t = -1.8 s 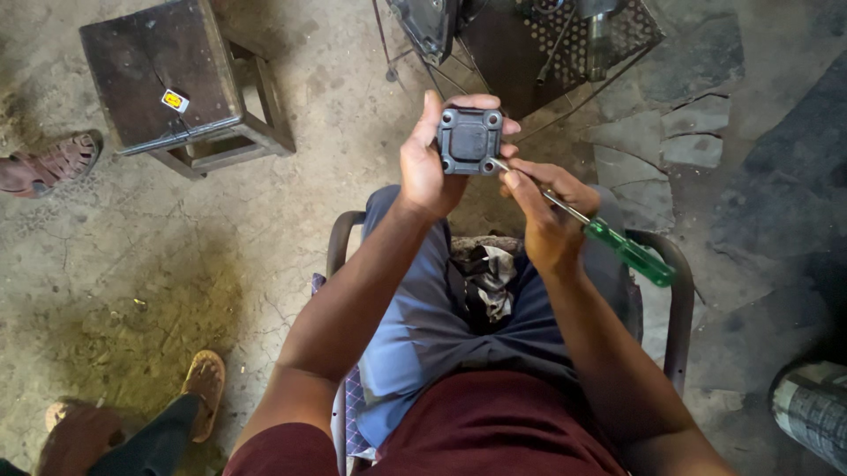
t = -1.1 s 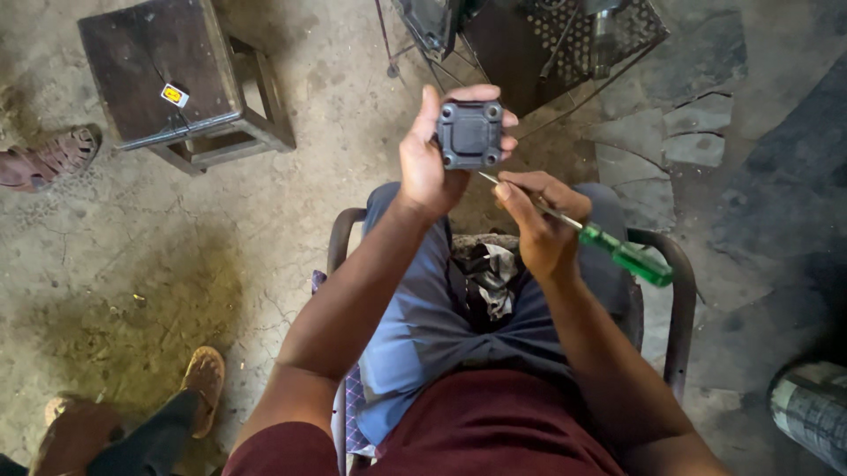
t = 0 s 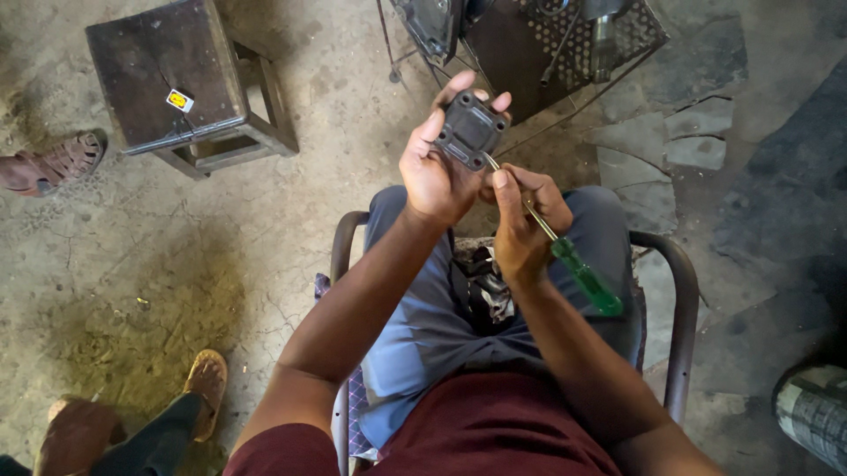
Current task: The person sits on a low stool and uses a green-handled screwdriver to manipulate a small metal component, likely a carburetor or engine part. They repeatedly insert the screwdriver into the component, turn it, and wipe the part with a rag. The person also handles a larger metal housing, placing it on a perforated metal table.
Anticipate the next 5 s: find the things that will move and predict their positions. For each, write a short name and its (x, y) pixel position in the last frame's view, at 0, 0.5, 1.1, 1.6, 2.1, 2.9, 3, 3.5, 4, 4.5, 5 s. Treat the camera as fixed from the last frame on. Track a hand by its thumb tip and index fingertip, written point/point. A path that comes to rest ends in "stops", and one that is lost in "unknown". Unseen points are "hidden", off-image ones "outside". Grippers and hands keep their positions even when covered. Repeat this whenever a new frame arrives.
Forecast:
green-handled screwdriver: (557, 242) (557, 237) (559, 226) (556, 228) (551, 228) (559, 225) (554, 231) (550, 230) (564, 210) (569, 221) (561, 215)
left hand: (434, 113)/(466, 75) (436, 111)/(467, 86) (435, 102)/(471, 95) (427, 101)/(467, 96) stops
right hand: (503, 176)/(504, 171) (498, 176)/(502, 170) (496, 174)/(494, 171) (491, 177)/(489, 173) (484, 179)/(485, 176) (493, 174)/(489, 175) (493, 179)/(489, 178) (486, 180)/(486, 181) (484, 180)/(484, 182) (490, 179)/(490, 182) (482, 182)/(477, 185)

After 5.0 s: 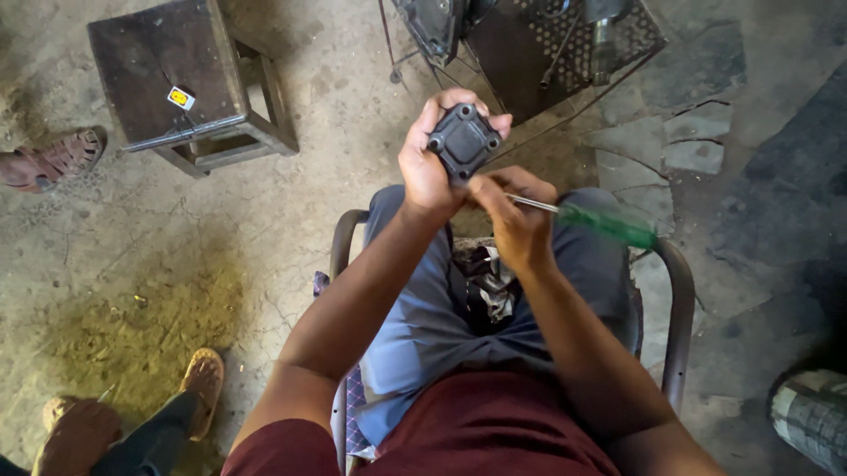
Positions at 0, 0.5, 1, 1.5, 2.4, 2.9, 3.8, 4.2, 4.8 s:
green-handled screwdriver: (561, 212) (625, 209) (542, 94) (529, 45) (492, 76) stops
square metal cover plate with four holes: (463, 141) (425, 125) (432, 143) (430, 130) (431, 2) (432, 28) (443, 32) (437, 37) (437, 37)
left hand: (427, 101)/(466, 99) (387, 95)/(417, 87) (400, 113)/(423, 105) (399, 106)/(428, 102) outside outside/(422, 1) (458, 54)/(421, 16) (450, 57)/(417, 28) (450, 58)/(417, 28)
right hand: (483, 180)/(477, 183) (546, 179)/(537, 170) (515, 167)/(523, 152) (524, 130)/(531, 110) (513, 95)/(523, 95) (507, 99)/(514, 99) (543, 43)/(549, 46) (530, 67)/(532, 60) (525, 94)/(527, 83)

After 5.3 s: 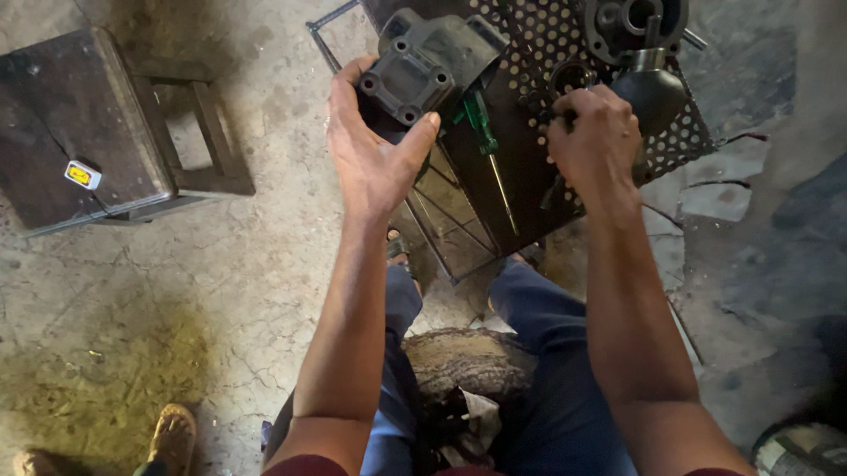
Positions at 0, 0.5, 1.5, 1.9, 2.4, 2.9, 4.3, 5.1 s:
square metal cover plate with four holes: (405, 82) (407, 81) (417, 81) (423, 74) (426, 77) (431, 85) stops
small metal bolt: hidden hidden (513, 86) (472, 71) (464, 69) (468, 80) stops
left hand: (428, 121)/(371, 62) (429, 122)/(372, 63) (437, 120)/(376, 63) (446, 114)/(384, 53) (452, 120)/(389, 59) (451, 124)/(393, 61) (452, 129)/(399, 60) (392, 88)/(399, 65)
right hand: (560, 118)/(562, 105) (546, 121)/(558, 110) (532, 89)/(525, 82) (491, 71)/(498, 62) (475, 74)/(476, 59) (476, 88)/(471, 67) stops

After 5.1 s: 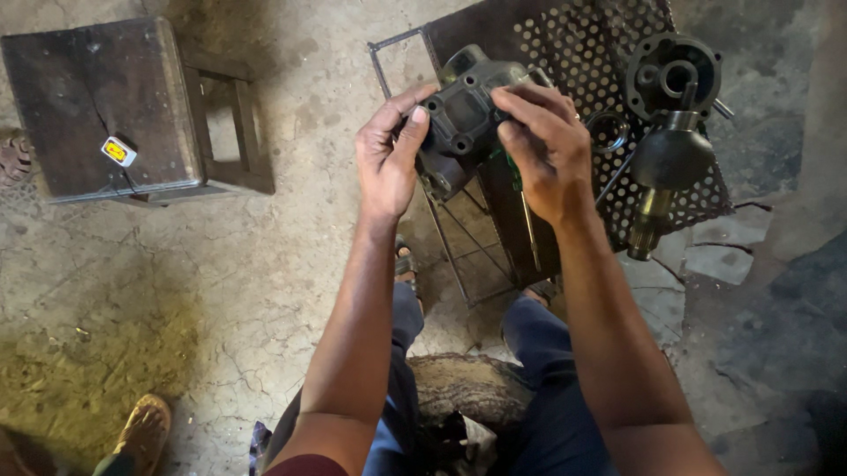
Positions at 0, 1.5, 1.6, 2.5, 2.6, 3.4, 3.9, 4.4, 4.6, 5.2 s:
square metal cover plate with four holes: (463, 111) hidden (459, 111) (459, 112) (460, 111) (458, 112) (459, 112) (460, 114) (455, 109) (449, 85)
right hand: (500, 124)/(499, 96) (493, 124)/(499, 101) (496, 123)/(497, 97) (494, 125)/(499, 103) (493, 126)/(498, 103) (495, 122)/(503, 100) (499, 123)/(501, 102) (515, 128)/(518, 108) (677, 326)/(620, 349) (774, 426)/(742, 458)

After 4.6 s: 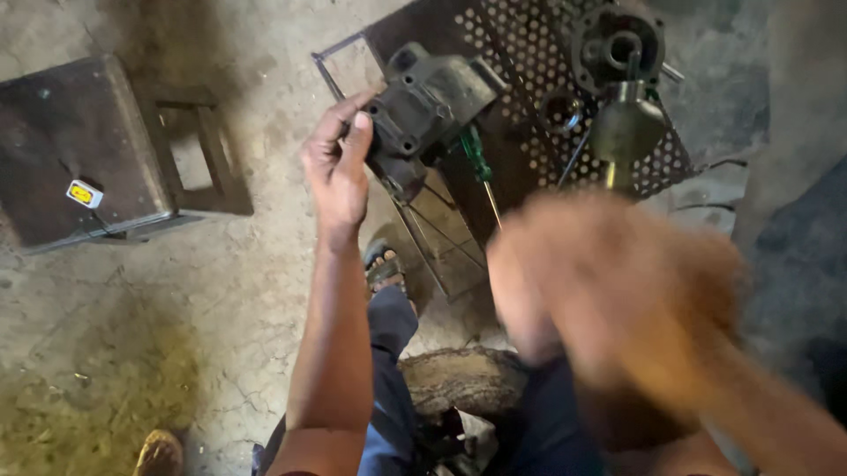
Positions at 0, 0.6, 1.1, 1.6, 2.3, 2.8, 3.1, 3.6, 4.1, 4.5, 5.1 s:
square metal cover plate with four holes: (406, 112) (398, 88) (387, 115) (406, 71) (388, 98) (398, 100) (400, 90) (400, 124) (400, 127) (407, 130) (412, 128)
left hand: (362, 120)/(368, 97) (353, 97)/(360, 73) (339, 111)/(344, 91) (359, 84)/(361, 59) (350, 103)/(355, 81) (357, 104)/(362, 85) (357, 102)/(360, 81) (357, 124)/(365, 107) (360, 131)/(366, 110) (363, 132)/(369, 111) (394, 140)/(393, 107)
right hand: (615, 322)/(565, 350) (736, 409)/(709, 444) (730, 378)/(703, 397) (695, 380)/(678, 394) (719, 366)/(708, 370) (739, 350)/(733, 344) (709, 334)/(707, 325) (665, 129)/(673, 115) (520, 144)/(534, 130) (530, 141)/(549, 135) (430, 134)/(434, 114)

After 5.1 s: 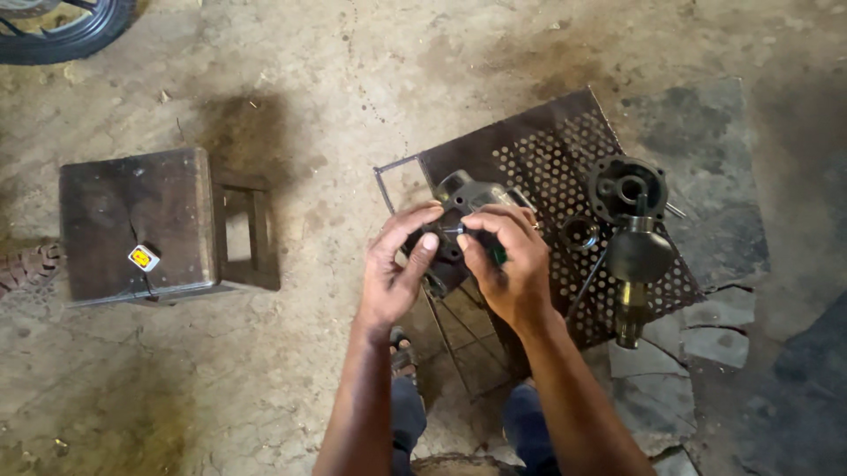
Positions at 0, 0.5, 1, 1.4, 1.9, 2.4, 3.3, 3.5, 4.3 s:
small metal bolt: (491, 213) (484, 227) (480, 238) (485, 233) stops
small metal bolt: (453, 230) (417, 213) (413, 209) (415, 210) (418, 214) stops
left hand: (435, 239)/(437, 215) (412, 219)/(416, 207) (412, 219)/(404, 198) (418, 219)/(412, 200) (418, 219)/(421, 201) (427, 227)/(423, 200) (432, 221)/(426, 207) (429, 220)/(427, 208) (434, 225)/(427, 206)
right hand: (465, 237)/(471, 222) (485, 230)/(492, 199) (481, 247)/(482, 224) (481, 243)/(481, 218) stops

